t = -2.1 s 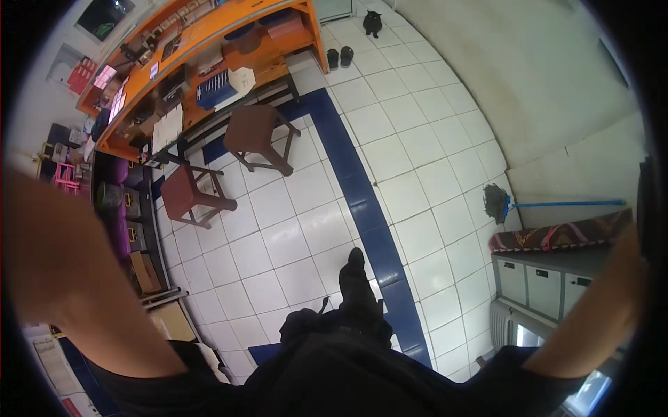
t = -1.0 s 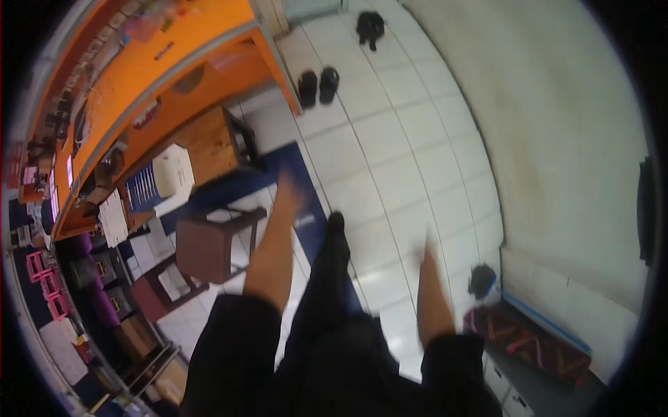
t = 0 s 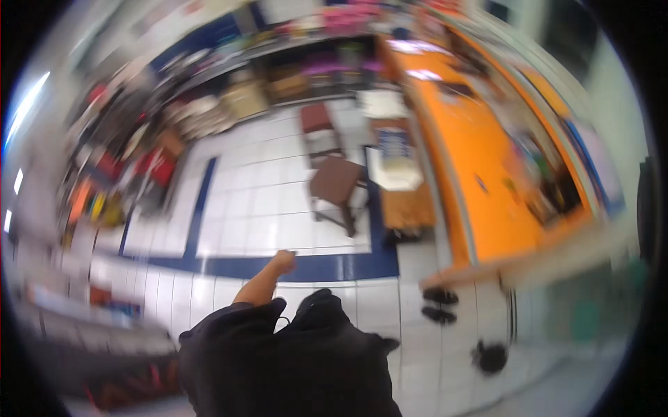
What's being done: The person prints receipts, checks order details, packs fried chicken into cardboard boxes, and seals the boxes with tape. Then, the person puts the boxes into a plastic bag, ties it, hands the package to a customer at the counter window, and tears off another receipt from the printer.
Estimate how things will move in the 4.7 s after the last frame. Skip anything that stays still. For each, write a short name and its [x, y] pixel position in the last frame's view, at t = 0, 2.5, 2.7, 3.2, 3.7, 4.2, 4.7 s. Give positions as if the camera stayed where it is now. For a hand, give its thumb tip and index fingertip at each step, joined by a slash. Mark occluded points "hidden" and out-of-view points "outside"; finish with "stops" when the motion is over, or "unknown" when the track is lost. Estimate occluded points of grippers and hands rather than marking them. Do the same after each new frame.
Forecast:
left hand: [296, 252]/[295, 259] [121, 162]/[120, 164] [122, 168]/[119, 170] [116, 163]/[116, 167] [90, 155]/[90, 158] [74, 160]/[74, 162] [89, 142]/[84, 144]
right hand: [432, 363]/[432, 361] [192, 139]/[195, 141] [170, 128]/[173, 128] [133, 139]/[133, 141] [110, 144]/[111, 146] [81, 155]/[79, 156] [108, 151]/[108, 154]

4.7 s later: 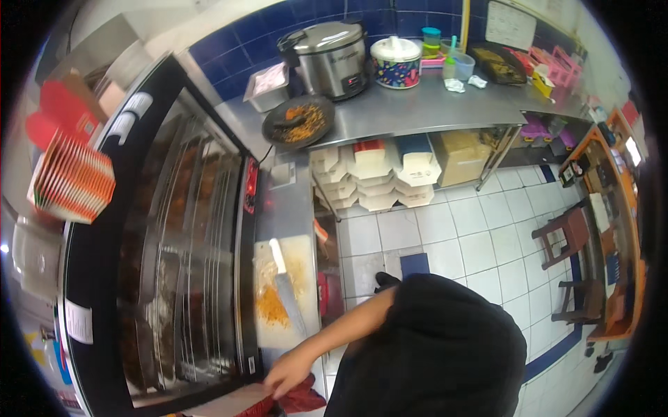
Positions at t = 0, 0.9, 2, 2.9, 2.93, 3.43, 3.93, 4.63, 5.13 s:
blue and white cardboard food box: [543, 72] [543, 72] [543, 72] [490, 98] [487, 98] [450, 81] [450, 81] hidden hidden
left hand: [165, 413]/[142, 416] [511, 148]/[506, 146] [530, 105]/[528, 111] [515, 152]/[509, 157] [513, 155]/[506, 159] [462, 204]/[458, 210] [412, 225]/[411, 233] [332, 211]/[295, 223] [245, 214]/[238, 212]
right hand: [286, 397]/[278, 392] [521, 161]/[516, 164] [551, 90]/[553, 90] [500, 121]/[496, 127] [491, 119]/[487, 126] [419, 109]/[425, 100] [359, 130]/[356, 116] [317, 233]/[318, 258] [223, 168]/[211, 185]

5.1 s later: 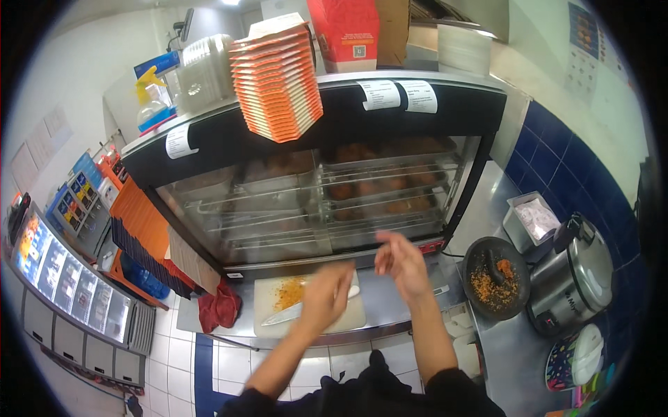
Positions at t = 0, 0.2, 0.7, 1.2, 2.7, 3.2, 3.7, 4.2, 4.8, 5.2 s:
left hand: [350, 278]/[350, 271] [361, 118]/[369, 103] [358, 98]/[363, 90] [354, 98]/[364, 82] [387, 77]/[392, 80] [382, 77]/[390, 77] [363, 101]/[380, 82] [375, 165]/[398, 132] [119, 277]/[127, 270] [126, 296]/[134, 294]
right hand: [395, 241]/[379, 228] [382, 151]/[388, 131] [381, 121]/[374, 126] [419, 122]/[426, 115] [422, 118]/[418, 130] [415, 119]/[413, 132] unknown

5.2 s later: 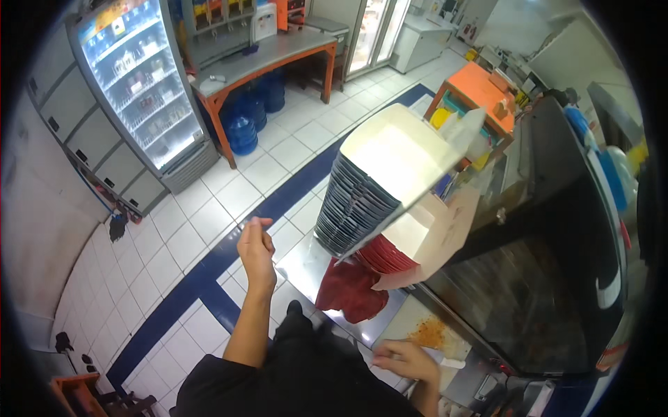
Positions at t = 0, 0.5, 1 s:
left hand: [255, 218]/[271, 223] [201, 161]/[208, 165] [340, 125]/[357, 119]
right hand: [375, 360]/[379, 357] [235, 241]/[237, 243] [280, 180]/[278, 183]

